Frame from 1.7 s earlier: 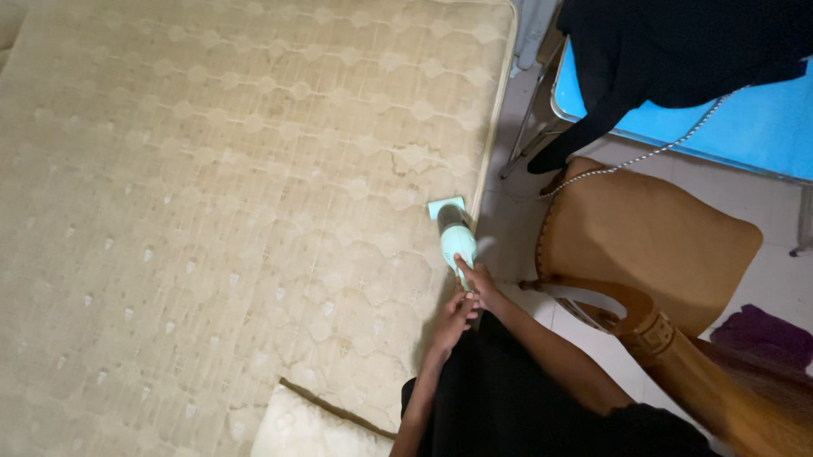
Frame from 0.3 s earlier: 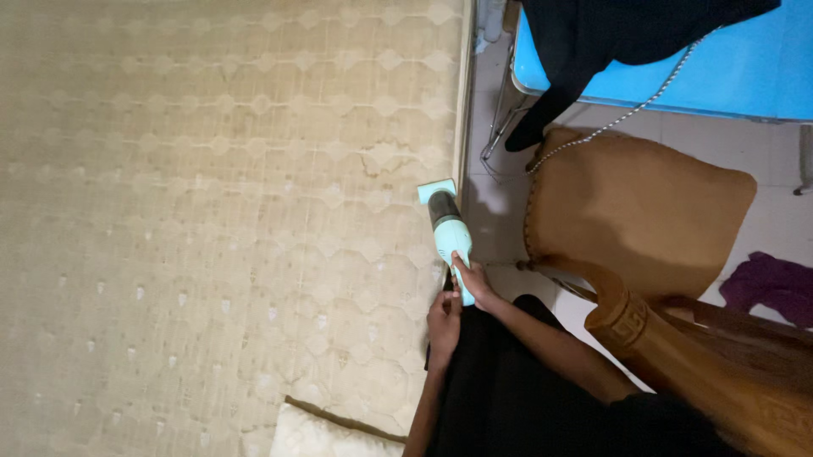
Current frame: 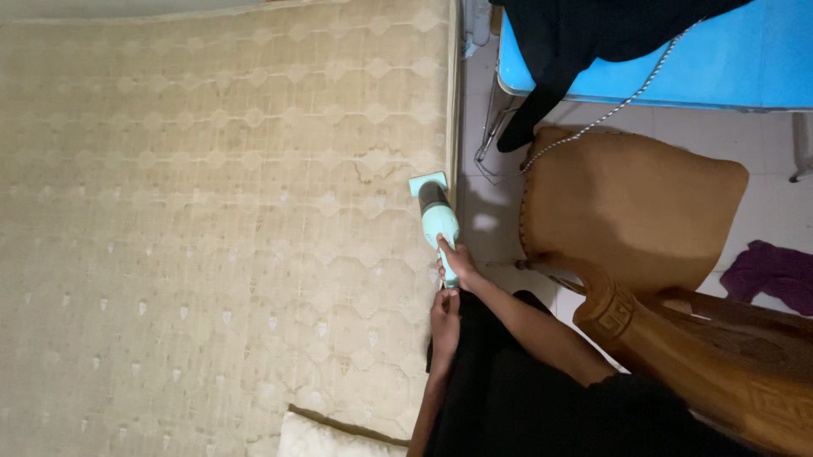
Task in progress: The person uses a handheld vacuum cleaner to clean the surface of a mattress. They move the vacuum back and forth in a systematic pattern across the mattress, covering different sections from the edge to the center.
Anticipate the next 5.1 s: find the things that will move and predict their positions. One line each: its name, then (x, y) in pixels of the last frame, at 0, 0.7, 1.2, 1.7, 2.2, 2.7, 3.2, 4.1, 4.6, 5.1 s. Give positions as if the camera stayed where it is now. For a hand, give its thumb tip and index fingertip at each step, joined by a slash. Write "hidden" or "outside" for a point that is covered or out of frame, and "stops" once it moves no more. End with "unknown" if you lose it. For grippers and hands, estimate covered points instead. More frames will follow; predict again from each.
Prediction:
mint green handheld vacuum cleaner: (438, 222) (456, 226) (436, 236) (416, 221) (407, 181) (405, 208) (405, 254) (413, 257) (423, 238) (401, 162)
left hand: (454, 292)/(458, 292) (474, 278)/(462, 278) (466, 283)/(460, 283) (441, 274)/(426, 269) (397, 273)/(392, 266) (406, 269)/(404, 262) (400, 263)/(421, 259) (398, 281)/(415, 265) (407, 274)/(421, 260) (397, 294)/(409, 278)
right hand: (437, 237)/(439, 253) (463, 234)/(460, 250) (441, 255)/(445, 263) (431, 247)/(429, 256) (415, 199)/(413, 207) (415, 225)/(415, 235) (425, 264)/(431, 280) (429, 286)/(430, 288) (437, 263)/(432, 264) (400, 191)/(403, 192)

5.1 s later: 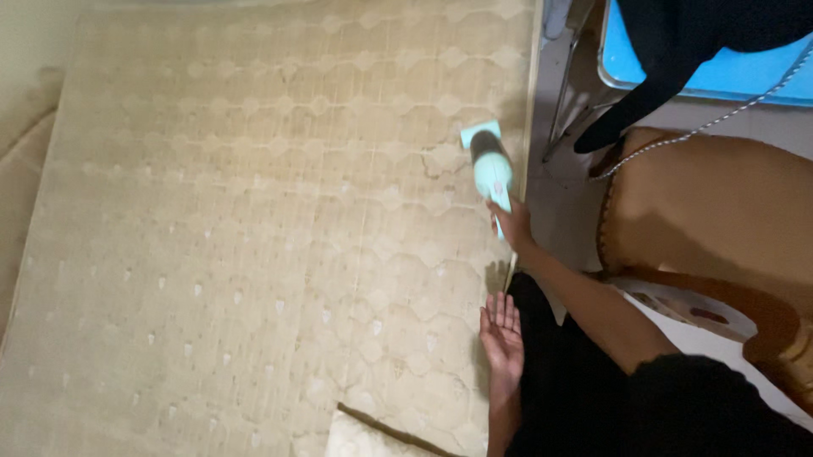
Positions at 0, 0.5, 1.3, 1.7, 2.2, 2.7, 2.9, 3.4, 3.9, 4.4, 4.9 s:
mint green handheld vacuum cleaner: (492, 171) (504, 233) (506, 222) (470, 236) (467, 215) (490, 247) (462, 205) (467, 203) (464, 217) (457, 236) (415, 235)
left hand: (482, 312)/(491, 294) (460, 298)/(460, 289) (480, 297)/(480, 287) (485, 302)/(488, 294) (477, 308)/(481, 298) (484, 298)/(494, 287) (477, 307)/(487, 295) (477, 299)/(483, 290) (484, 275)/(492, 274) (474, 286)/(479, 281) (442, 298)/(453, 288)
right hand: (489, 203)/(491, 203) (501, 271)/(499, 275) (506, 251)/(504, 260) (479, 266)/(481, 260) (475, 242)/(477, 244) (502, 277)/(505, 285) (469, 233)/(472, 236) (473, 230)/(477, 235) (471, 243)/(473, 241) (474, 258)/(476, 262) (428, 257)/(436, 258)

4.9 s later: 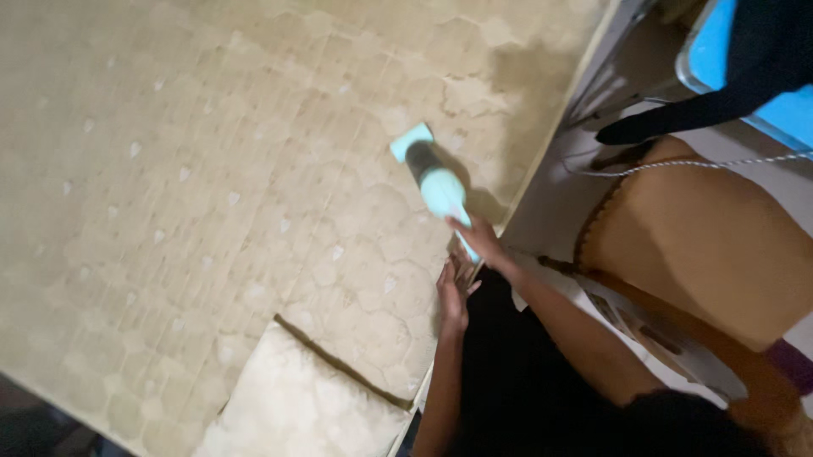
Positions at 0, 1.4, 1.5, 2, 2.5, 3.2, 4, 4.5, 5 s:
mint green handheld vacuum cleaner: (441, 189) (430, 188) (442, 205) (458, 243) (442, 218) (460, 263) (473, 266) (489, 255) (455, 269)
left hand: (446, 263)/(457, 254) (461, 283)/(434, 266) (460, 282)/(435, 268) (463, 270)/(454, 258) (452, 279)/(445, 265) (453, 277)/(444, 267) (475, 277)/(475, 266) (489, 284)/(492, 273) (462, 289)/(466, 278)
right hand: (448, 218)/(453, 220) (437, 212)/(443, 218) (451, 233)/(453, 233) (472, 270)/(474, 273) (455, 243)/(461, 251) (472, 289)/(472, 298) (490, 282)/(482, 288) (492, 300)/(497, 287) (462, 296)/(467, 290)

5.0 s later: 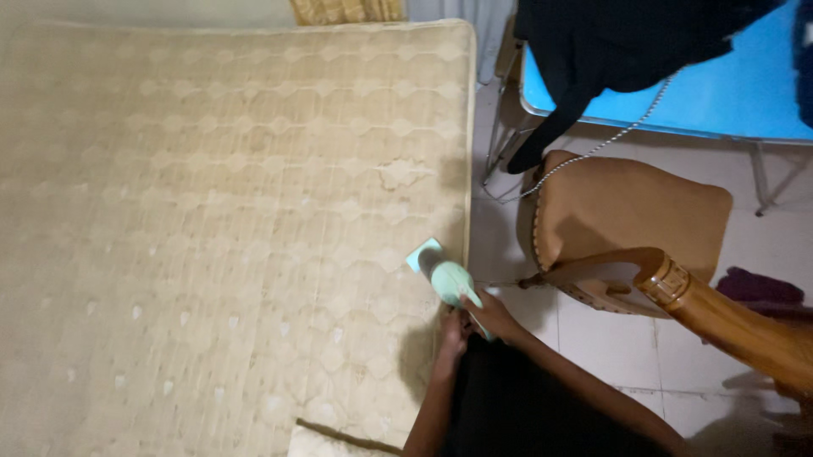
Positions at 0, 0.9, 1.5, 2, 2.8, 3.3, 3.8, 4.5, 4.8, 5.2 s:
mint green handheld vacuum cleaner: (448, 279) (452, 257) (458, 221) (476, 245) (487, 245) (467, 272) (459, 282) (444, 245) (415, 216) (394, 183)
left hand: (462, 298)/(463, 289) (441, 293)/(451, 287) (450, 263)/(459, 256) (459, 274)/(468, 272) (462, 285)/(468, 285) (456, 279)/(438, 271) (459, 280)/(435, 273) (430, 287)/(436, 278) (375, 291)/(393, 279) (375, 279)/(392, 278)
right hand: (462, 298)/(466, 296) (465, 279)/(472, 285) (462, 234)/(463, 241) (484, 262)/(481, 271) (494, 262)/(490, 268) (481, 302)/(484, 308) (470, 312)/(476, 307) (451, 269)/(456, 265) (423, 231)/(427, 233) (407, 194)/(412, 202)

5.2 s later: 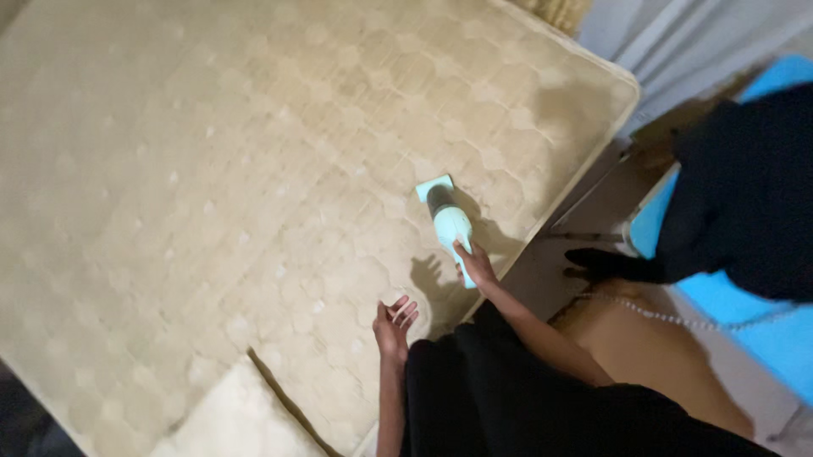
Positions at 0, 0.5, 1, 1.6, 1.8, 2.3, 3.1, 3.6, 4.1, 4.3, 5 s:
mint green handheld vacuum cleaner: (451, 225) (476, 183) (433, 195) (438, 193) (437, 188) (405, 181) (359, 181) (415, 226) (355, 208) (388, 222) (332, 203)
left hand: (379, 308)/(394, 318) (434, 268)/(444, 286) (431, 284)/(443, 299) (413, 266)/(427, 282) (423, 249)/(430, 257) (438, 228)/(436, 230) (438, 247)/(435, 244) (432, 253)/(424, 255) (432, 275)/(447, 275) (430, 283)/(435, 276) (388, 296)/(392, 292)
right hand: (456, 245)/(458, 252) (493, 191)/(503, 203) (452, 201)/(461, 210) (454, 192)/(462, 203) (452, 191)/(461, 201) (419, 191)/(424, 198) (371, 184)/(380, 194) (433, 232)/(439, 247) (366, 211)/(376, 224) (405, 226)/(414, 240) (346, 214)/(358, 224)

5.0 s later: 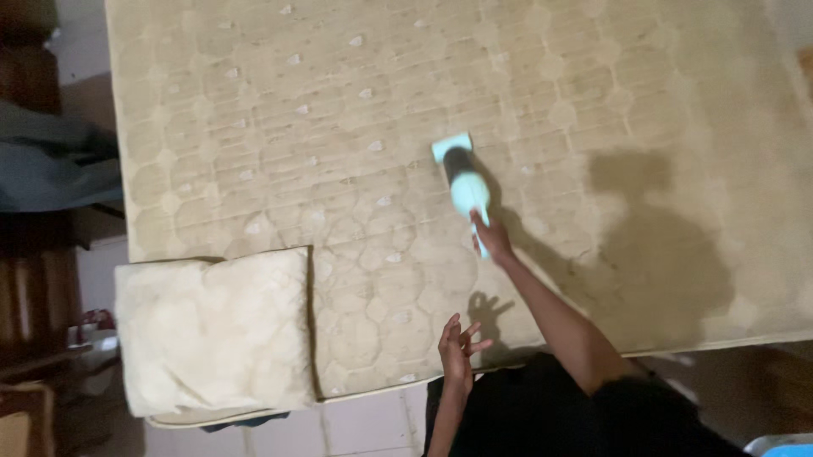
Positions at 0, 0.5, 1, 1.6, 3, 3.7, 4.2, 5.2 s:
mint green handheld vacuum cleaner: (467, 190) (471, 232) (465, 273) (468, 266) (507, 319) (500, 220) (501, 272) (410, 299)
left hand: (453, 321)/(457, 313) (430, 310)/(436, 306) (447, 301)/(452, 301) (430, 307)/(439, 305) (453, 314)/(463, 314) (448, 337)/(458, 332) (472, 326)/(477, 317) (409, 343)/(415, 326)
right hand: (472, 211)/(473, 226) (474, 257)/(473, 270) (470, 293)/(466, 308) (472, 284)/(469, 298) (523, 345)/(516, 356) (506, 233)/(503, 246) (520, 285)/(522, 302) (423, 310)/(435, 326)

